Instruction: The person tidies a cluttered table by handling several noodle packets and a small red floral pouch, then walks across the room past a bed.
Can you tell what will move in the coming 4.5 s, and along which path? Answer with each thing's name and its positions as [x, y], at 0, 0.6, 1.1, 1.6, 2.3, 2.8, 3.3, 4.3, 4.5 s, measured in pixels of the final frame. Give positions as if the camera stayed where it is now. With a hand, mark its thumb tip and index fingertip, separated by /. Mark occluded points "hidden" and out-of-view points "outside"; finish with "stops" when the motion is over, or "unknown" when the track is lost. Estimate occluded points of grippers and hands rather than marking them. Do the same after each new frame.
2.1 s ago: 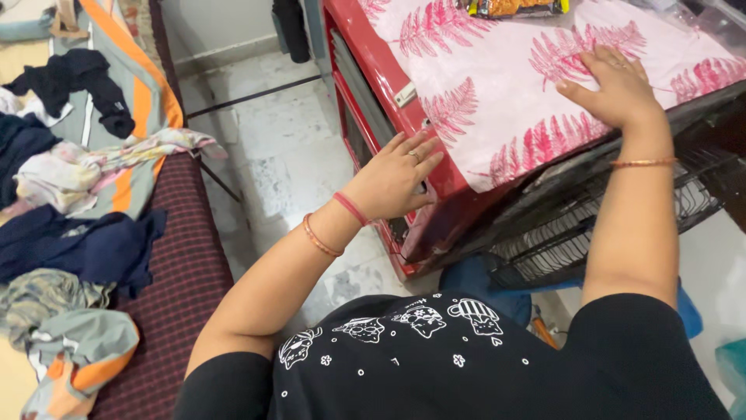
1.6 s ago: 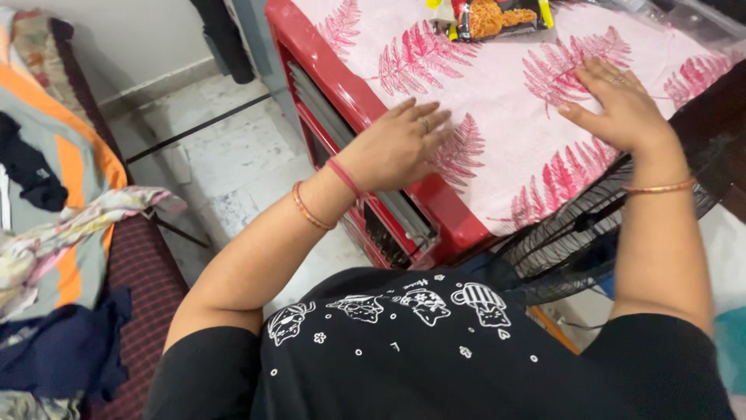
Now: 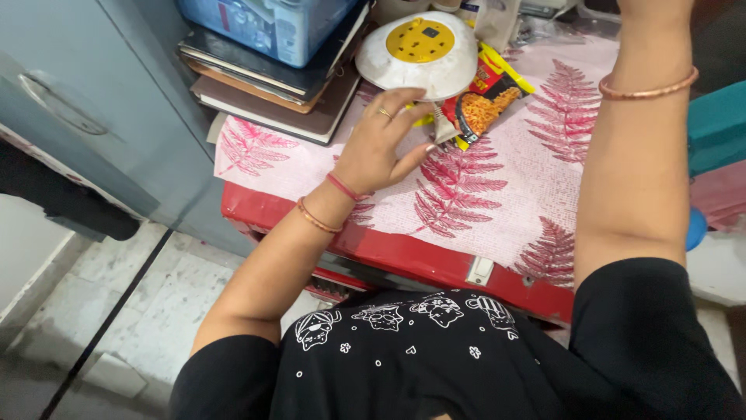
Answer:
white and pink printed bag: hidden [537, 46] [411, 100] [420, 83] [458, 122] [394, 210] [330, 352] outside outside
left hand: [432, 147]/[430, 106] [422, 18]/[435, 7] [392, 42]/[407, 22] [355, 13]/outside [439, 141]/[448, 109] [364, 201]/[363, 205] outside outside outside

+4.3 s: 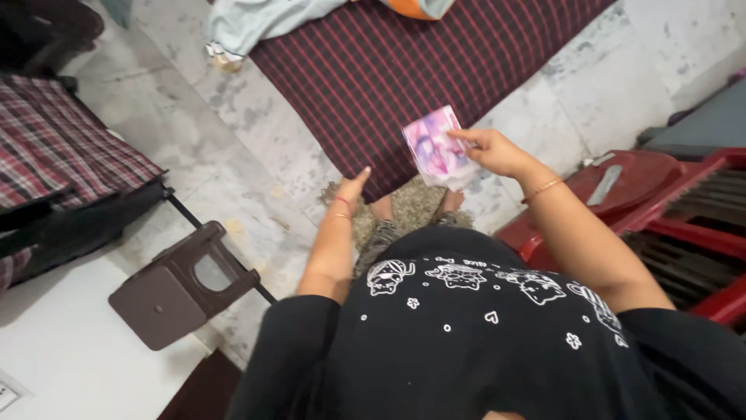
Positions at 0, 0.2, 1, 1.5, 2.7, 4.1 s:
white and pink printed bag: [437, 146] [439, 167] [368, 84] [368, 84] [368, 84] hidden
maroon checked mattress: [408, 70] [396, 72] [406, 38] [405, 74] [431, 43] outside
left hand: [370, 166]/[360, 159] [371, 168]/[362, 165] [329, 20]/[345, 20] [365, 160]/[359, 160] [303, 8]/[316, 8] [589, 68]/[594, 50]
right hand: [466, 147]/[449, 127] [465, 164]/[445, 150] [433, 129]/[439, 107] [468, 141]/[471, 126] [479, 162]/[480, 145] [626, 131]/[650, 109]

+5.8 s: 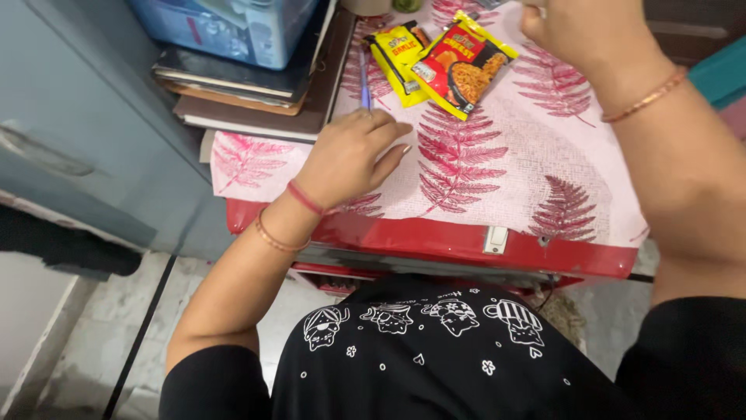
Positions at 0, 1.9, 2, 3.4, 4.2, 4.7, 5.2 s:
small jar with green label: [371, 7] [371, 7] [371, 7] outside outside outside outside
left hand: [402, 150]/[407, 130] [415, 120]/[420, 109] [414, 122]/[419, 110] [415, 125]/[419, 112] [418, 122]/[423, 106] stops

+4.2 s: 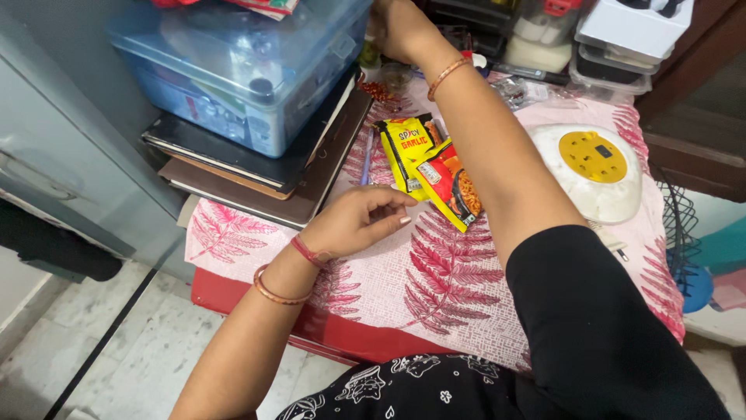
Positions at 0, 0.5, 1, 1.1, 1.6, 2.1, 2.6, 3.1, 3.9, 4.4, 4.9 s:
red thread ornament with gold charm: [390, 87] [390, 87] [390, 87] [390, 87] [372, 83] [372, 83] [391, 103] [365, 160] [364, 177] [369, 169] [373, 168]
left hand: [402, 223]/[411, 205] [403, 224]/[413, 205] [402, 223]/[412, 204] [403, 223]/[412, 204] [403, 223]/[413, 205] [403, 225]/[412, 205] [395, 216]/[403, 186] [378, 172]/[389, 163] [379, 169]/[386, 171] [369, 163]/[379, 160] [368, 160]/[378, 161]
right hand: [378, 42]/[372, 14] [394, 46]/[390, 24] [421, 85]/[405, 83] [409, 87]/[400, 87] [400, 84]/[377, 81] [387, 103]/[379, 92] [410, 92]/[400, 90] [392, 156]/[385, 144] [383, 164]/[368, 161] [396, 157]/[383, 150] [403, 157]/[389, 146]

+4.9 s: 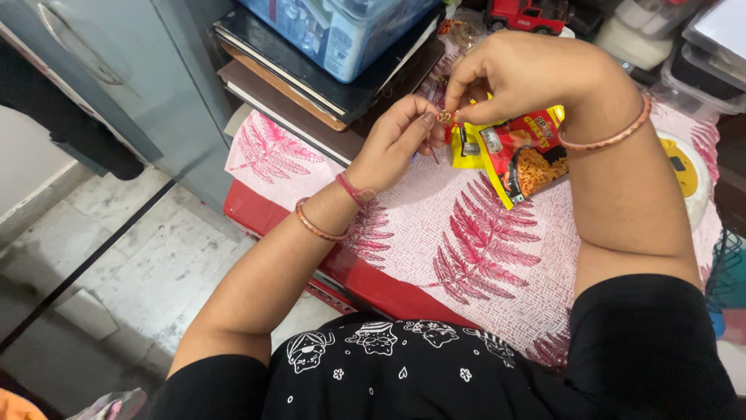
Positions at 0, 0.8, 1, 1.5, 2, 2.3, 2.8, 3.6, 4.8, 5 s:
yellow spicy garlic noodle packet: [467, 145] [467, 145] [467, 145] [467, 145] [467, 145] [467, 145] [480, 110] outside outside outside
red thread ornament with gold charm: [445, 118] [449, 122] [449, 121] [452, 116] [501, 2] [449, 19] [459, 44] stops
left hand: [429, 116]/[438, 121] [435, 120]/[441, 126] [437, 121]/[442, 126] [436, 124]/[444, 115] [433, 139]/[427, 86] [434, 144]/[426, 88] [438, 142]/[429, 84] [440, 148]/[433, 90] [447, 159]/[451, 115] [446, 159]/[455, 128]
right hand: [469, 119]/[456, 106] [472, 121]/[464, 113] [474, 120]/[466, 112] [481, 107]/[472, 100] outside outside/[478, 7] [471, 82]/[462, 55] outside [581, 86]/[583, 63] [536, 148]/[547, 123]

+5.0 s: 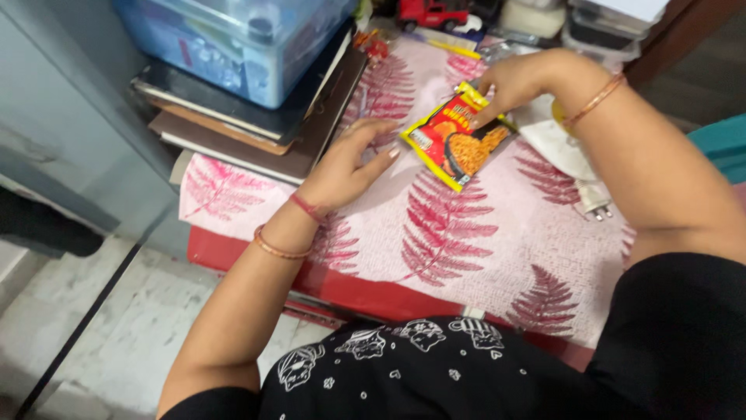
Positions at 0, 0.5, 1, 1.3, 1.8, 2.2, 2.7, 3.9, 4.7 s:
red spicy cheesy noodle packet: [458, 136] [449, 146] [446, 155] [446, 133] [440, 127] outside outside hidden hidden
round white and yellow extension reel: [554, 134] [554, 134] [554, 134] [554, 134] [554, 134] [554, 134] [554, 134] [577, 126] [582, 81]
left hand: [391, 157]/[393, 126] [393, 159]/[395, 130] [400, 170]/[397, 135] [400, 175]/[396, 144] [405, 171]/[396, 130] [387, 174]/[382, 124] [383, 178]/[380, 133] [398, 177]/[394, 146] [397, 178]/[391, 149]
right hand: [475, 129]/[480, 104] [472, 121]/[469, 117] [460, 116]/[471, 122] [459, 82]/[456, 90] [459, 117]/[445, 88] outside outside [568, 191]/[575, 117] [511, 100]/[498, 77]

